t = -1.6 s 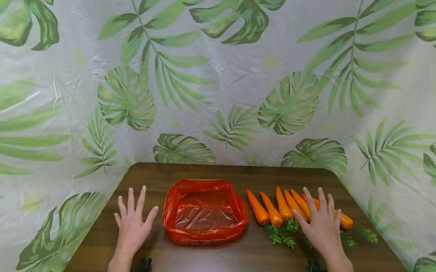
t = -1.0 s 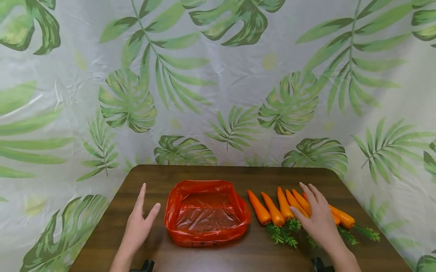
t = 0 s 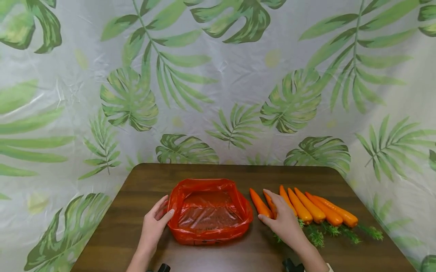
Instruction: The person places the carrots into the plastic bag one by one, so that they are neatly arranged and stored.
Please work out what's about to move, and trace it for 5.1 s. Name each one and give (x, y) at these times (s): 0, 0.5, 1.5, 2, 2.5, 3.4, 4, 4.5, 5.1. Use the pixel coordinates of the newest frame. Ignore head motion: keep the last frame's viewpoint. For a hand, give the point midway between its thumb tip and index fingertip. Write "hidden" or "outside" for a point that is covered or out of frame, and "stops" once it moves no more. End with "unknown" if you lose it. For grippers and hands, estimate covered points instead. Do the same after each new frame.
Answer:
short orange carrot: (260, 206) (260, 206) (258, 207) (259, 208) (258, 206) (261, 195) (255, 187) (244, 186) (230, 184)
right hand: (263, 201) (259, 207) (260, 216) (260, 213) (264, 208) (270, 198) (265, 190) (255, 187) (241, 184)

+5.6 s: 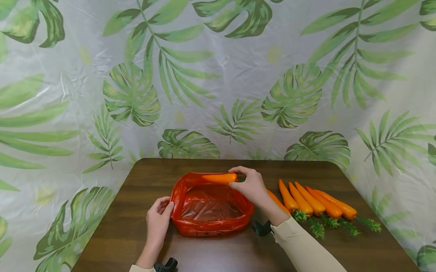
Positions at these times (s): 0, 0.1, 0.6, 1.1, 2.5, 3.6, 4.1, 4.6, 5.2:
short orange carrot: (221, 178) (219, 178) (211, 178) (209, 184) (206, 189) stops
right hand: (232, 177) (230, 177) (222, 176) (220, 181) (218, 187) (223, 181) (228, 176) (238, 175) (256, 179)

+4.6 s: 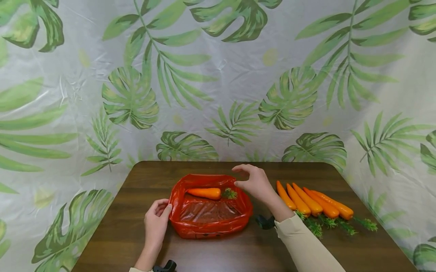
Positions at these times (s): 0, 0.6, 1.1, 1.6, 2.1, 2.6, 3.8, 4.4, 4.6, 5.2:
short orange carrot: (275, 206) (275, 206) (275, 206) (275, 206) (275, 206) (275, 206) (273, 204) (272, 198) (273, 197) (275, 192)
right hand: (236, 176) (254, 180) (264, 186) (271, 192) (274, 196) (277, 201) (274, 206) (276, 200) (278, 198) (279, 194)

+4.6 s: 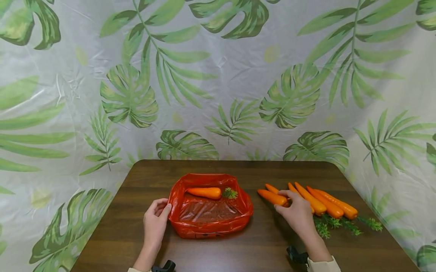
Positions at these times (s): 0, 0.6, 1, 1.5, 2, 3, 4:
short orange carrot: (273, 198) (275, 193) (271, 186) (259, 178) (249, 177) (223, 180) (204, 189)
right hand: (279, 198) (280, 194) (276, 187) (265, 178) (256, 177) (231, 179) (212, 187)

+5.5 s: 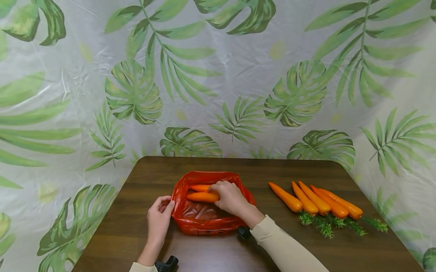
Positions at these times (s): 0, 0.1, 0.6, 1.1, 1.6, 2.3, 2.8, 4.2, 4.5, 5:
right hand: (215, 196) (215, 195) (218, 194) (219, 195) (222, 189) (239, 181) (254, 182) (288, 195) (287, 198) (285, 200)

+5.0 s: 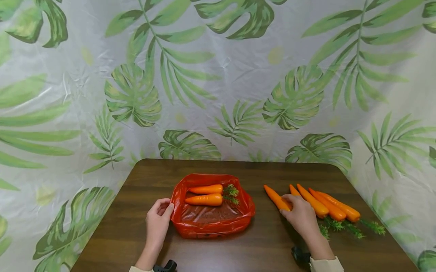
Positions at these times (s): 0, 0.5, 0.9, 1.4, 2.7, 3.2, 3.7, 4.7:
long orange carrot: (278, 199) (276, 199) (275, 199) (275, 198) (266, 188) (261, 185) (250, 183) (228, 182)
right hand: (283, 203) (282, 204) (282, 204) (282, 201) (274, 192) (268, 189) (258, 186) (237, 186)

